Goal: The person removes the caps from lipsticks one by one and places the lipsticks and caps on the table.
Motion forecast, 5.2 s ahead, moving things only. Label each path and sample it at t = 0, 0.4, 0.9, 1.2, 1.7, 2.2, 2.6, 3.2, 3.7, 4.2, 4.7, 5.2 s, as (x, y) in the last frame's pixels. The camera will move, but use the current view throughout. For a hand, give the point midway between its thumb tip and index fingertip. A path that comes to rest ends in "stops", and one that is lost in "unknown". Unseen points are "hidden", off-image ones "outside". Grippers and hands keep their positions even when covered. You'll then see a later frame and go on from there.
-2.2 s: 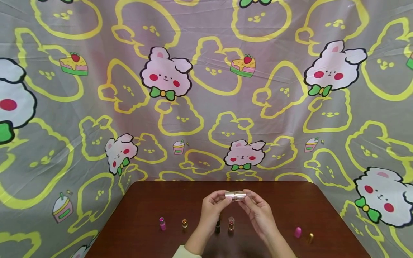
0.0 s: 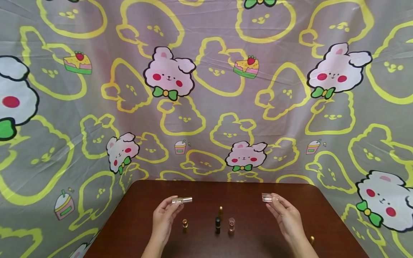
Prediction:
silver lipstick tube: (183, 201) (176, 207) (167, 213) (157, 216) (146, 220) (143, 224) (143, 228) (145, 229) stops
clear lipstick cap: (268, 198) (267, 202) (266, 207) (265, 211) (264, 216) (264, 221) stops
left hand: (176, 203) (169, 209) (162, 215) (155, 218) (146, 222) (144, 227) (144, 230) (145, 232) (147, 232) stops
right hand: (273, 197) (272, 202) (272, 207) (269, 208) (266, 211) (264, 217) (263, 221) (264, 226) (264, 226) (263, 226) (263, 219) (242, 214)

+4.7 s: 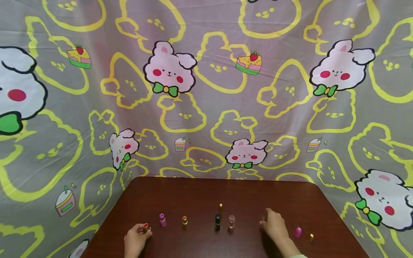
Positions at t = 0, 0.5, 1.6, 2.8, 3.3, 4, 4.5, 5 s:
silver lipstick tube: (231, 225) (231, 225) (231, 226) (233, 213) (234, 205) (235, 200) (231, 200) (228, 200)
clear lipstick cap: (232, 219) (232, 219) (232, 218) (239, 209) (243, 202) (245, 198) (243, 199) (240, 201)
left hand: (148, 231) (148, 232) (148, 232) (146, 218) (162, 204) (199, 200) (222, 203) (228, 203)
right hand: (263, 216) (242, 212) (230, 225) (236, 210) (243, 203) (248, 199) (244, 199) (240, 202)

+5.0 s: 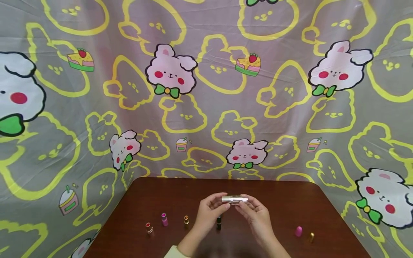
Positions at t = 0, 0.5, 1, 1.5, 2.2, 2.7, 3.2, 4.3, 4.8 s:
silver lipstick tube: (228, 199) (227, 201) (228, 201) (220, 198) (213, 202) (208, 202) (206, 205) (200, 211) (199, 214)
clear lipstick cap: (241, 200) (239, 201) (240, 202) (250, 199) (265, 202) (267, 209) (270, 217) (271, 230) (271, 232)
left hand: (228, 201) (228, 202) (228, 202) (217, 200) (211, 205) (206, 204) (205, 207) (199, 215) (198, 216)
right hand: (241, 200) (240, 202) (241, 202) (252, 199) (267, 202) (270, 207) (272, 214) (271, 230) (271, 233)

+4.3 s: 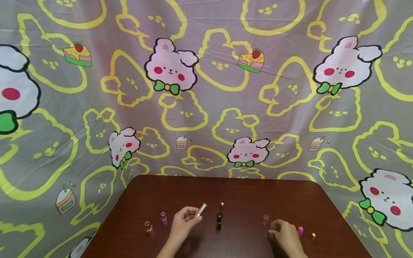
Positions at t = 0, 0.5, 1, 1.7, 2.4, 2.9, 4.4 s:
silver lipstick tube: (201, 211) (199, 214) (194, 218) (187, 224) (182, 227) (181, 231) (179, 232)
left hand: (200, 215) (198, 217) (195, 222) (188, 229) (182, 231) (182, 234) (183, 236)
right hand: (272, 230) (272, 233) (272, 233) (272, 232) (271, 223) (253, 218) (216, 219)

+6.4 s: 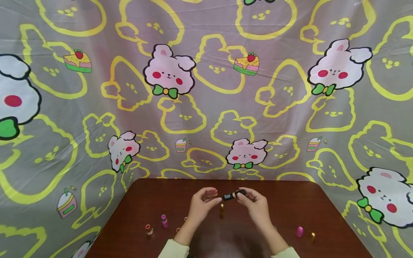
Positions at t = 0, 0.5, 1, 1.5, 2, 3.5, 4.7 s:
black lipstick cap: (240, 193) (242, 190) (244, 190) (243, 190) (243, 191) (243, 193) (256, 193)
left hand: (218, 195) (226, 192) (229, 190) (230, 189) (230, 190) (229, 192) (221, 193)
right hand: (239, 192) (243, 188) (244, 188) (243, 189) (243, 190) (242, 192) (256, 193)

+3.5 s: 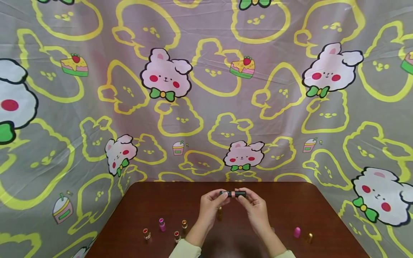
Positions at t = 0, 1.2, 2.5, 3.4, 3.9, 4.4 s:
black and rose-gold lipstick tube: (226, 194) (222, 194) (219, 201) (215, 200) (211, 200) (209, 206)
black lipstick cap: (240, 194) (254, 195) (286, 202) (292, 208) (293, 216) (291, 224)
left hand: (227, 193) (219, 194) (219, 201) (217, 201) (213, 201) (211, 206)
right hand: (239, 193) (254, 194) (285, 201) (291, 207) (291, 214) (285, 224)

